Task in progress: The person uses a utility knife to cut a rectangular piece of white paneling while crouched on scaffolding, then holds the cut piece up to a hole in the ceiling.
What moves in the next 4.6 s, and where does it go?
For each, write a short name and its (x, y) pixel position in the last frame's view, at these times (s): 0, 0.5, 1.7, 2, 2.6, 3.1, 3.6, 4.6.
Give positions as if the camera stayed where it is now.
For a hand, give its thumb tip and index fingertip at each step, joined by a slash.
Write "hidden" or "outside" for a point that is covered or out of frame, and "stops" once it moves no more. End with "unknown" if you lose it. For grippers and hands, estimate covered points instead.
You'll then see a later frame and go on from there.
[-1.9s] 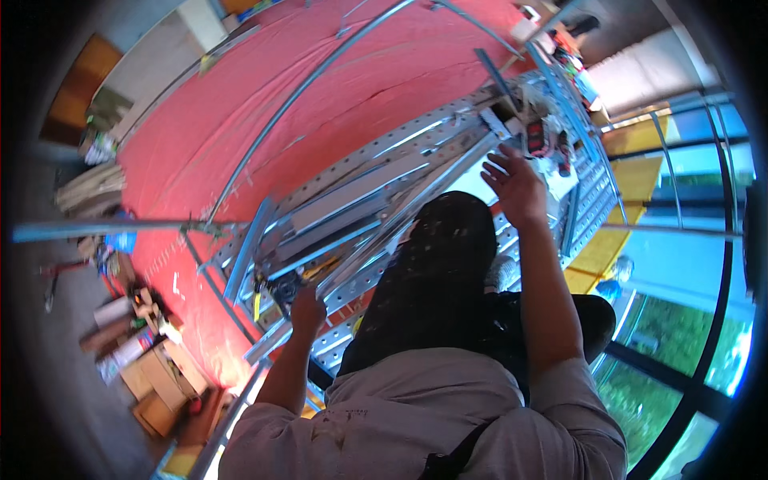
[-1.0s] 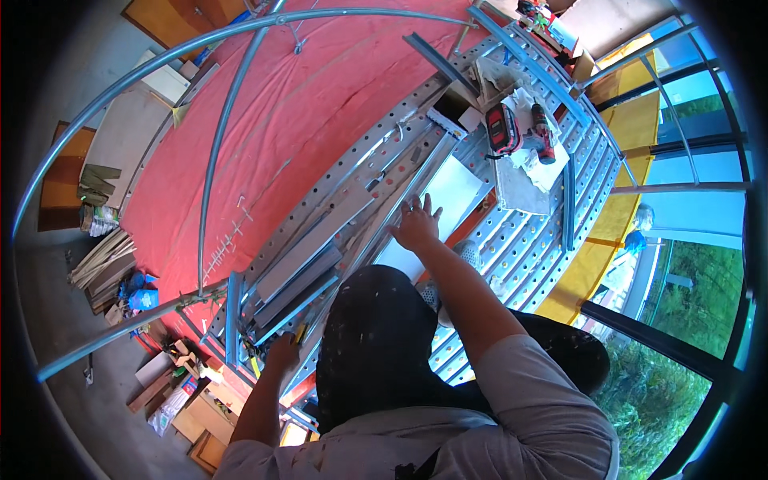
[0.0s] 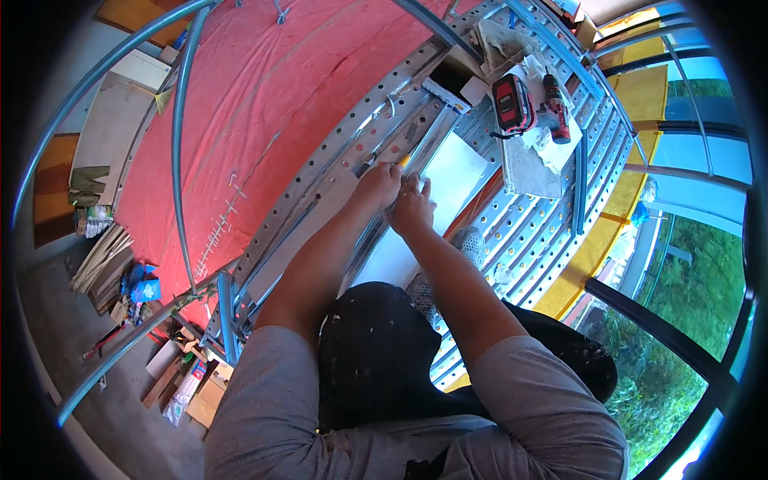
yellow utility knife: (402, 162) (397, 169) (326, 253) (397, 167) (340, 261) (349, 225) (387, 185) (311, 300)
long metal straightedge: (382, 222) (378, 228) (367, 240) (373, 229) (367, 238) (366, 237) (369, 237) (358, 257)
left hand: (398, 160)/(393, 166) (393, 168)/(385, 174) (318, 258)/(319, 260) (390, 165)/(386, 166) (333, 262)/(333, 265) (341, 227)/(340, 225) (379, 184)/(373, 190) (303, 307)/(302, 296)

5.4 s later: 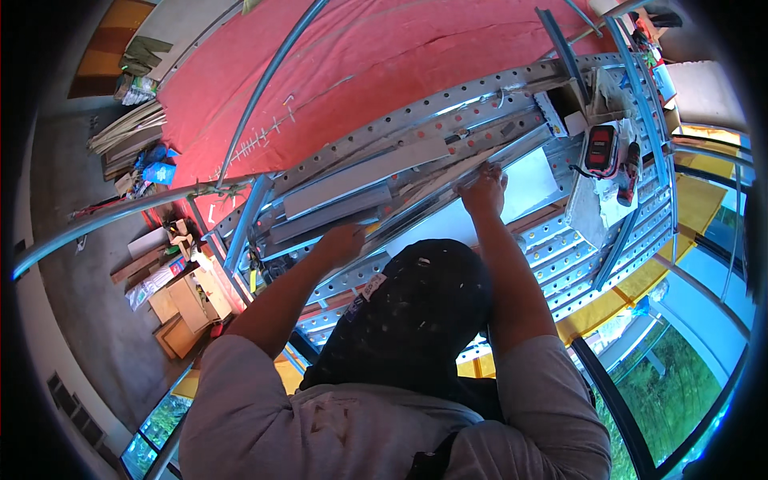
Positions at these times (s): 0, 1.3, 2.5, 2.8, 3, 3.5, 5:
yellow utility knife: (371, 228) (285, 267) stops
white rectangular panel: (466, 216) (527, 193) (488, 197) (508, 213) (512, 218) (491, 200) (476, 192)
long metal straightedge: (408, 220) (426, 209) (427, 183) (435, 188) (436, 189) (419, 178) hidden
left hand: (365, 229)/(364, 229) (338, 255)/(336, 239) (333, 247)/(339, 240) (342, 243)/(344, 240) (343, 235)/(348, 224) (340, 240)/(344, 222) (406, 199)/(398, 196)
right hand: (458, 184)/(490, 160) (521, 236)/(521, 235) (479, 220)/(473, 219) (493, 240)/(492, 235) (497, 237)/(492, 236) (501, 239)/(500, 237) (439, 227)/(449, 195)

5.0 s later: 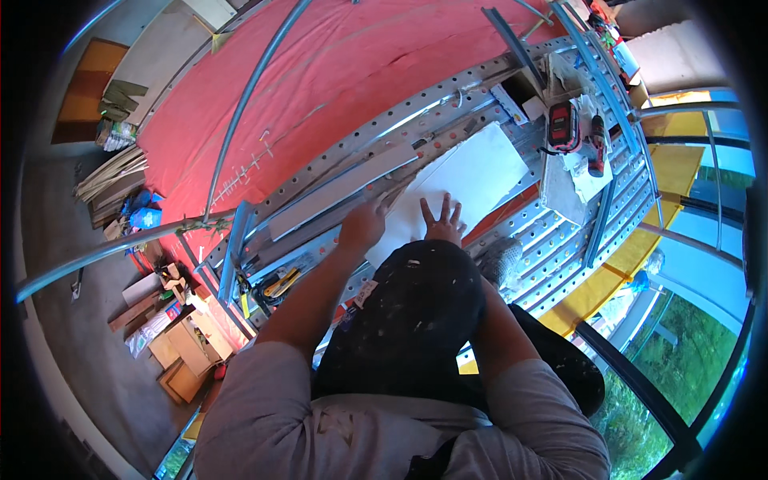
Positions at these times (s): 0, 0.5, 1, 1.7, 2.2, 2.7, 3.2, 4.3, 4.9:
white rectangular panel: (450, 190) (457, 191) (466, 186) (451, 179) (458, 188) (447, 187) (449, 190) (512, 225) (579, 231)
left hand: (384, 206)/(377, 205) (411, 183)/(395, 183) (442, 185)/(424, 184) (433, 180)/(417, 176) (424, 189)/(407, 188) (412, 207)/(398, 198) (390, 211)/(380, 205) (405, 233)/(391, 216) (363, 255)/(360, 245)

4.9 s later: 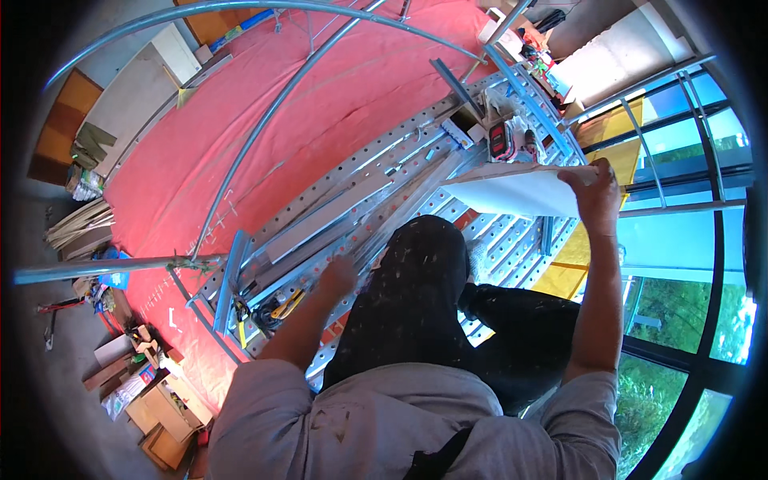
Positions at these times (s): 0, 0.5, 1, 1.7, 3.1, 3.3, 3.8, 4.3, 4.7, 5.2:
yellow utility knife: (288, 305) (288, 305) (302, 305) (488, 158) (484, 164) (466, 171) (501, 148) (467, 162) (508, 153) (467, 160)
white rectangular panel: (518, 192) (478, 186) (485, 184) (500, 170) (506, 170) (504, 169) (509, 164) (505, 161) (512, 167) (502, 163)
left hand: (350, 271)/(346, 263) (310, 290)/(307, 284) (293, 309)/(289, 303) (462, 159)/(451, 155) (458, 166)/(447, 163) (438, 177)/(428, 174) (467, 150)/(458, 151) (443, 165)/(433, 166) (471, 154)/(460, 157) (446, 161)/(435, 164)
right hand: (560, 170)/(587, 164) (521, 148)/(547, 136) (522, 160)/(536, 144) (522, 137)/(540, 116) (525, 136)/(540, 117) (529, 133)/(544, 113) (531, 131)/(547, 112) (529, 131)/(544, 111) (531, 136)/(546, 117) (529, 129)/(545, 112)

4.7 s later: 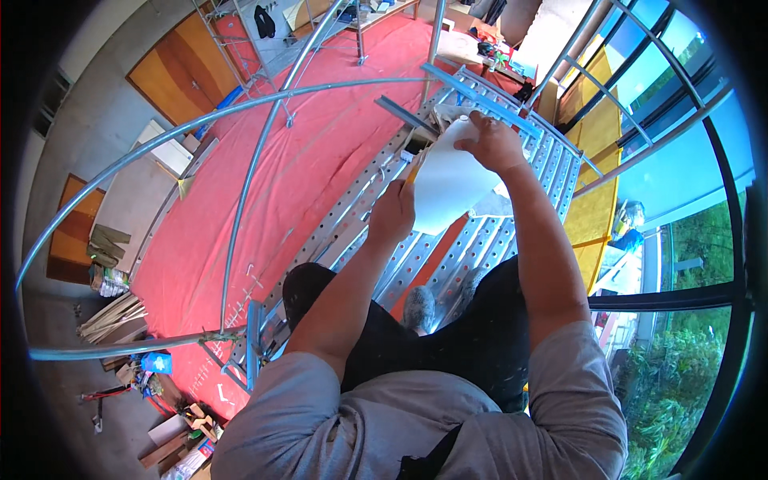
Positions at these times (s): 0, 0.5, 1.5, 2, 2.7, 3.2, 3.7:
yellow utility knife: (413, 174) (400, 191) (401, 202) (385, 211) (392, 208) (394, 185) (353, 164)
white rectangular panel: (452, 178) (441, 178) (447, 178) (445, 180) (442, 177) (438, 192) (473, 185)
left hand: (407, 182)/(404, 186) (399, 193)/(394, 198) (396, 203)/(391, 212) (390, 207)/(377, 216) (401, 212)/(387, 211) (406, 201)/(408, 191) (356, 177)/(350, 174)
right hand: (458, 142)/(469, 117) (453, 136)/(465, 113) (462, 136)/(473, 108) (465, 141)/(472, 115) (466, 145)/(470, 121) (453, 168)/(450, 146) (499, 156)/(508, 137)

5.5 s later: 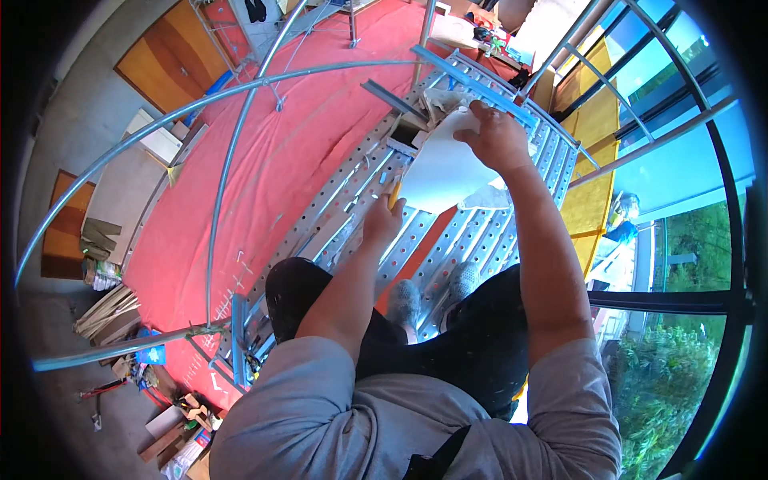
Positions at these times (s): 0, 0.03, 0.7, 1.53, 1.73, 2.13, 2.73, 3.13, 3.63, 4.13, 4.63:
yellow utility knife: (395, 193) (399, 192) (396, 196) (397, 167) (392, 168) (393, 172) (386, 177) (381, 194) (385, 199) (384, 208) (390, 191)
white rectangular panel: (448, 168) (452, 168) (448, 164) (442, 161) (437, 162) (442, 164) (443, 159) (445, 160) (428, 157) (425, 155) (435, 155)
left hand: (397, 196)/(386, 198) (402, 196)/(390, 196) (395, 206)/(385, 203) (396, 173)/(392, 157) (399, 172)/(393, 160) (404, 180)/(393, 166) (400, 182)/(383, 179) (377, 196)/(368, 193) (393, 200)/(383, 199) (390, 210)/(379, 208) (396, 196)/(387, 198)
right hand: (457, 130)/(467, 105) (460, 131)/(470, 105) (464, 126)/(473, 99) (465, 128)/(478, 105) (463, 128)/(473, 103) (460, 129)/(474, 104) (464, 125)/(476, 102) (466, 121)/(479, 101) (447, 119)/(458, 99) (438, 121)/(446, 101) (450, 119)/(462, 97)

